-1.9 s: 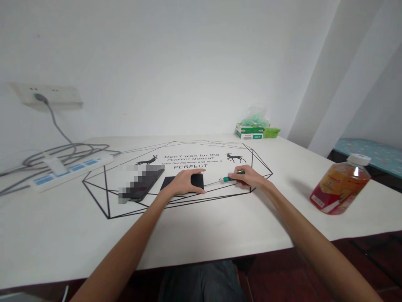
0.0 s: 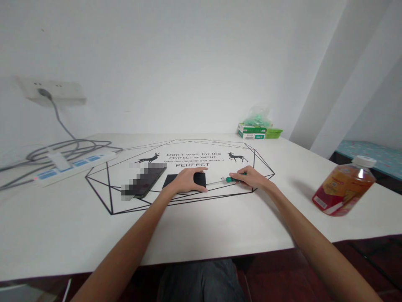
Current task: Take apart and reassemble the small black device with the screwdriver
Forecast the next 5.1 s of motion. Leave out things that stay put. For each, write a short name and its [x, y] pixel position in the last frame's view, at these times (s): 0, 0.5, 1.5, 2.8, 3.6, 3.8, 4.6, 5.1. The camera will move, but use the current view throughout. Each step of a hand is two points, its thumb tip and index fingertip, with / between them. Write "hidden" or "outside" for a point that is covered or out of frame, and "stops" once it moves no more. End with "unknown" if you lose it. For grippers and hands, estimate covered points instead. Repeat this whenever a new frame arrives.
small black rectangular device: [186, 182] [186, 182] [201, 186] [196, 181] [196, 181] [196, 181] [196, 181] [198, 177]
green and black screwdriver: [229, 179] [243, 164] [242, 169] [239, 168] [239, 168] [239, 169] [243, 163] [240, 164]
left hand: [207, 191]/[208, 170] [192, 189]/[195, 171] [188, 193]/[207, 178] [217, 181]/[219, 180] [217, 181]/[218, 182] [217, 181]/[218, 182] [216, 188]/[214, 169] [213, 185]/[212, 165]
right hand: [230, 175]/[241, 185] [242, 160]/[248, 164] [239, 162]/[244, 167] [239, 161]/[247, 166] [238, 161]/[247, 166] [238, 161]/[247, 167] [246, 155]/[251, 162] [243, 156]/[247, 163]

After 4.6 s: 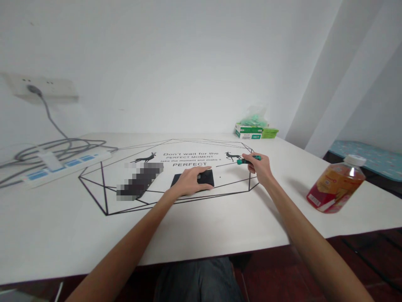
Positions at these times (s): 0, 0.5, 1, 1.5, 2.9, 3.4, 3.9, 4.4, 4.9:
green and black screwdriver: [240, 162] [237, 163] [236, 163] [234, 164] [232, 172] stops
right hand: [242, 154]/[248, 161] [240, 155]/[244, 162] [239, 156]/[243, 162] [239, 156]/[242, 161] [234, 168]/[242, 173] stops

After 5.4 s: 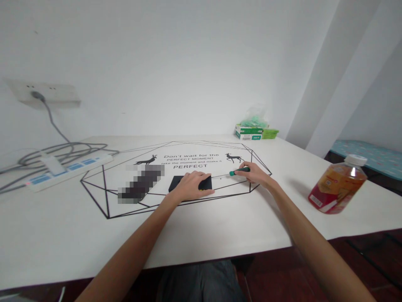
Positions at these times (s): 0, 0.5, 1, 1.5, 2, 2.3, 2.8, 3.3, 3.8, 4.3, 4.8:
green and black screwdriver: [232, 173] [232, 173] [232, 173] [232, 173] [232, 172] [233, 173] [241, 165] [243, 167] [240, 168] [237, 167] [235, 169]
left hand: [214, 191]/[211, 176] [214, 191]/[211, 175] [214, 192]/[211, 175] [214, 191]/[212, 175] [214, 192]/[212, 175] [214, 192]/[211, 175] [214, 191]/[212, 176] [213, 192]/[213, 178] [214, 194]/[213, 178] [217, 183]/[214, 180] [215, 182]/[215, 183]
right hand: [233, 171]/[241, 173] [234, 171]/[242, 174] [235, 170]/[243, 176] [234, 172]/[242, 175] [234, 173]/[242, 172] [234, 169]/[244, 178] [242, 158]/[248, 164] [246, 160]/[249, 164] [242, 161]/[246, 166] [240, 160]/[247, 165] [237, 161]/[244, 166]

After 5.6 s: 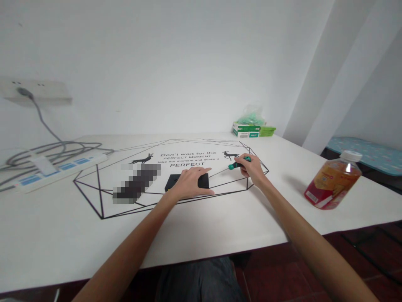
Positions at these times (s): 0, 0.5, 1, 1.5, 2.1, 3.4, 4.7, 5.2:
small black rectangular device: [187, 183] [189, 172] [189, 173] [183, 179] stops
green and black screwdriver: [232, 166] [233, 163] [231, 165] [227, 171] [225, 175] stops
left hand: [213, 191]/[211, 172] [207, 179]/[206, 161] [208, 179]/[206, 162] [206, 185]/[204, 168] [204, 185]/[202, 172] stops
right hand: [234, 158]/[240, 164] [238, 155]/[243, 160] [235, 156]/[241, 162] [231, 164]/[235, 169] [228, 172]/[238, 178] [227, 174]/[233, 176] stops

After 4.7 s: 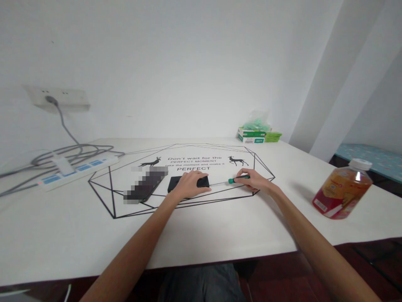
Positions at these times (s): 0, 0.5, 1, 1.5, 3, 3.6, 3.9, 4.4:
green and black screwdriver: [231, 180] [231, 181] [231, 181] [231, 182] [231, 181] [231, 181] [231, 181] [237, 174]
left hand: [211, 189]/[208, 176] [211, 189]/[208, 176] [210, 189]/[208, 176] [211, 189]/[208, 176] [211, 189]/[208, 176] [211, 189]/[208, 176] [211, 189]/[208, 176] [211, 199]/[213, 177]
right hand: [233, 180]/[239, 181] [233, 179]/[240, 182] [233, 179]/[238, 184] [233, 179]/[241, 187] [233, 183]/[238, 182] [233, 182]/[241, 184] [232, 177]/[243, 186] [238, 168]/[247, 179]

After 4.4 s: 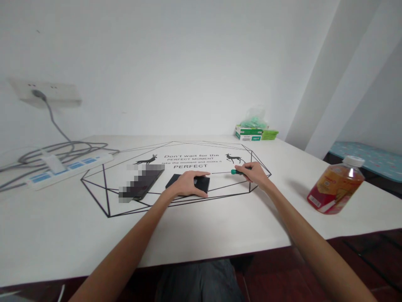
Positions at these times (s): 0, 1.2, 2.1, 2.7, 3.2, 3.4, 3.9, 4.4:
green and black screwdriver: [234, 171] [231, 171] [230, 179] stops
right hand: [235, 166]/[243, 176] [233, 166]/[240, 176] [229, 177]/[237, 185] [228, 183]/[238, 181] [228, 178]/[234, 182] [227, 181]/[238, 184] stops

